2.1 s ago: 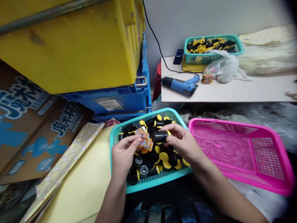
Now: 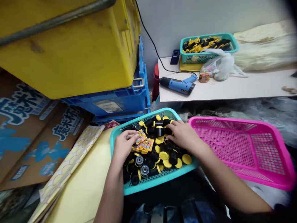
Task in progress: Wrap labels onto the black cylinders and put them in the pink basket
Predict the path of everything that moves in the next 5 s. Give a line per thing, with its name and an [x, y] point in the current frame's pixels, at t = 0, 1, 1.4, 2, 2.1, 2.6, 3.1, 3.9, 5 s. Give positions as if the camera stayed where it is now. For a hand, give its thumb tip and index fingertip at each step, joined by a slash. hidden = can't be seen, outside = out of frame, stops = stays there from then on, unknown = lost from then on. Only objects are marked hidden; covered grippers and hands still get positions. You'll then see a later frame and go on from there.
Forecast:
black cylinder with yellow cap: hidden [161, 137] [160, 129] [154, 143] [154, 142] [153, 143] [179, 146] [221, 151] [221, 151]
orange printed label sleeve: [141, 137] [149, 141] [146, 141] [147, 145] [148, 145] [148, 145] [175, 147] [221, 151] [221, 151]
black cylinder with yellow cap: hidden hidden hidden hidden hidden hidden hidden [162, 131] [161, 140]
left hand: [141, 134]/[138, 134] [145, 137]/[140, 131] [139, 137]/[140, 135] [154, 147]/[149, 137] [155, 147]/[151, 138] [156, 147]/[153, 138] [142, 137]/[142, 137] [135, 136]/[133, 133] [142, 140]/[136, 132]
right hand: [167, 134]/[167, 130] [152, 134]/[157, 143] [164, 133]/[161, 124] [158, 147]/[154, 135] [159, 136]/[149, 134] [155, 138]/[150, 137] unknown

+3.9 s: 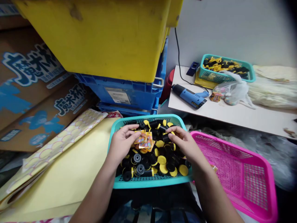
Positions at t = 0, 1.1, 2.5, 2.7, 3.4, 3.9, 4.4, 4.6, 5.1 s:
black cylinder with yellow cap: [171, 136] [177, 144] [172, 146] [169, 147] [192, 150] [263, 188] stops
orange printed label sleeve: [143, 138] [152, 136] [162, 146] [160, 147] [184, 149] [259, 187] stops
black cylinder with yellow cap: hidden hidden hidden hidden hidden hidden [165, 129] [173, 137] [166, 141]
orange printed label sleeve: hidden hidden hidden hidden hidden [146, 140] [147, 139] [149, 140] [153, 140]
left hand: [142, 133]/[139, 128] [150, 138]/[145, 129] [156, 145]/[156, 138] [160, 149]/[158, 140] [156, 142]/[154, 126] [146, 134]/[143, 129] [145, 136]/[138, 128] [147, 137]/[139, 125] [150, 135]/[147, 133]
right hand: [168, 135]/[166, 132] [169, 137]/[164, 132] [166, 146]/[158, 135] [166, 141]/[153, 133] [187, 153]/[186, 141] [171, 137]/[170, 132] [166, 132]/[165, 124] [172, 136]/[166, 131] [165, 135]/[161, 139]

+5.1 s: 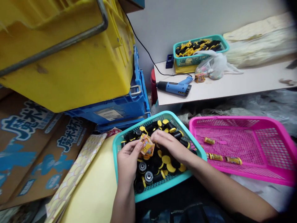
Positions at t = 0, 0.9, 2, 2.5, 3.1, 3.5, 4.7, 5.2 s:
black cylinder with yellow cap: [159, 142] [154, 146] hidden hidden hidden hidden hidden hidden
black cylinder with yellow cap: hidden hidden hidden hidden [155, 140] [157, 139] [154, 146] [153, 150]
orange printed label sleeve: hidden hidden [145, 141] [145, 141] [145, 145] [143, 144] [145, 151] [148, 152]
left hand: [142, 142]/[141, 141] [153, 149]/[150, 140] [143, 139]/[140, 137] [143, 142]/[137, 136] [145, 144]/[139, 133] [139, 142]/[141, 139] [155, 153]/[151, 142] [159, 156]/[154, 145]
right hand: [154, 137]/[154, 141] [157, 149]/[154, 139] [204, 138]/[204, 124] [146, 134]/[144, 130] [142, 142]/[149, 143] [159, 136]/[150, 129] [156, 150]/[147, 138] [156, 148]/[149, 145]

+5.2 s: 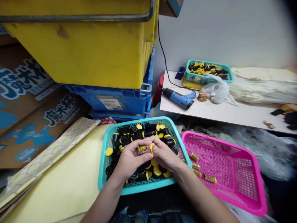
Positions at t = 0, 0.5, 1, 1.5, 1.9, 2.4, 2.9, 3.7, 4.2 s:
black cylinder with yellow cap: [149, 149] [169, 148] hidden hidden hidden hidden hidden hidden hidden
orange printed label sleeve: [143, 149] [164, 148] hidden hidden hidden hidden hidden hidden hidden
black cylinder with yellow cap: hidden hidden [148, 132] [159, 136] [154, 142] [159, 133] [162, 133] [155, 135] [155, 137]
orange printed label sleeve: hidden hidden [141, 147] [138, 143] [141, 140] [142, 140] [144, 143] [144, 142] [147, 141]
left hand: [153, 155]/[151, 144] [150, 148]/[147, 132] [140, 141]/[140, 137] [134, 136]/[133, 133] [135, 137]/[132, 134] [139, 137]/[138, 136] [142, 140]/[141, 139] [139, 140]/[139, 138] [143, 140]/[144, 135]
right hand: [153, 147]/[145, 143] [171, 155]/[169, 143] [151, 135]/[146, 131] [154, 135]/[151, 134] [143, 139]/[143, 140] [160, 136]/[155, 125] [166, 128]/[161, 125] [160, 135]/[161, 136] [155, 141]/[162, 140]

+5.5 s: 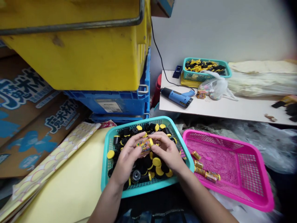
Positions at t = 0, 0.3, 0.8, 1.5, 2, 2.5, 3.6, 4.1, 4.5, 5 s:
black cylinder with yellow cap: [148, 144] [152, 148] [151, 150] [164, 143] hidden hidden hidden hidden hidden hidden
orange printed label sleeve: [144, 146] [145, 152] [144, 152] [159, 145] hidden hidden hidden hidden hidden hidden
black cylinder with yellow cap: hidden hidden hidden hidden [157, 127] [155, 137] [155, 140] [154, 142] [158, 136] [149, 147]
orange printed label sleeve: hidden hidden hidden hidden [141, 149] [136, 140] [143, 145] [146, 145] [145, 144] [143, 148]
left hand: [143, 146]/[146, 134] [141, 148]/[142, 144] [156, 154]/[153, 145] [159, 158]/[151, 130] [140, 144]/[140, 145] [132, 136]/[130, 137] [141, 140]/[141, 138] [143, 141]/[145, 138] [141, 140]/[143, 138] [152, 150]/[149, 140]
right hand: [152, 146]/[149, 137] [157, 150]/[152, 141] [156, 144]/[144, 138] [171, 147]/[166, 139] [153, 128]/[156, 124] [150, 135]/[151, 138] [159, 142]/[155, 135] [156, 147]/[153, 136] [163, 135]/[159, 130] [154, 153]/[151, 143]

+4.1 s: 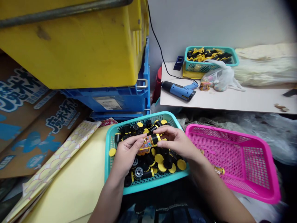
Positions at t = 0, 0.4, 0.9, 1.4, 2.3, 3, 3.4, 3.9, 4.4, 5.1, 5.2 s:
black cylinder with yellow cap: [155, 139] [159, 133] [150, 144] [151, 146] hidden hidden hidden hidden hidden hidden hidden
black cylinder with yellow cap: hidden hidden hidden hidden [160, 124] [164, 128] [156, 141] [152, 136] stops
orange printed label sleeve: hidden hidden hidden hidden [141, 145] [137, 143] [142, 145] [138, 134] [141, 138] stops
left hand: [144, 139]/[145, 135] [142, 138]/[144, 135] [153, 148]/[150, 138] [156, 149]/[153, 140] [135, 138]/[135, 140] [135, 135]/[135, 139] [138, 136]/[139, 139] [133, 133]/[136, 136] [139, 135]/[136, 130] [137, 135]/[138, 133] [138, 135]/[138, 134]
right hand: [157, 144]/[154, 133] [165, 132]/[160, 127] [155, 151]/[152, 140] [155, 141]/[146, 136] [157, 122]/[159, 122] [161, 125]/[157, 126] [145, 137]/[148, 143] [142, 131]/[140, 131] [149, 127]/[142, 132] [153, 132]/[153, 127] [154, 133]/[152, 129]

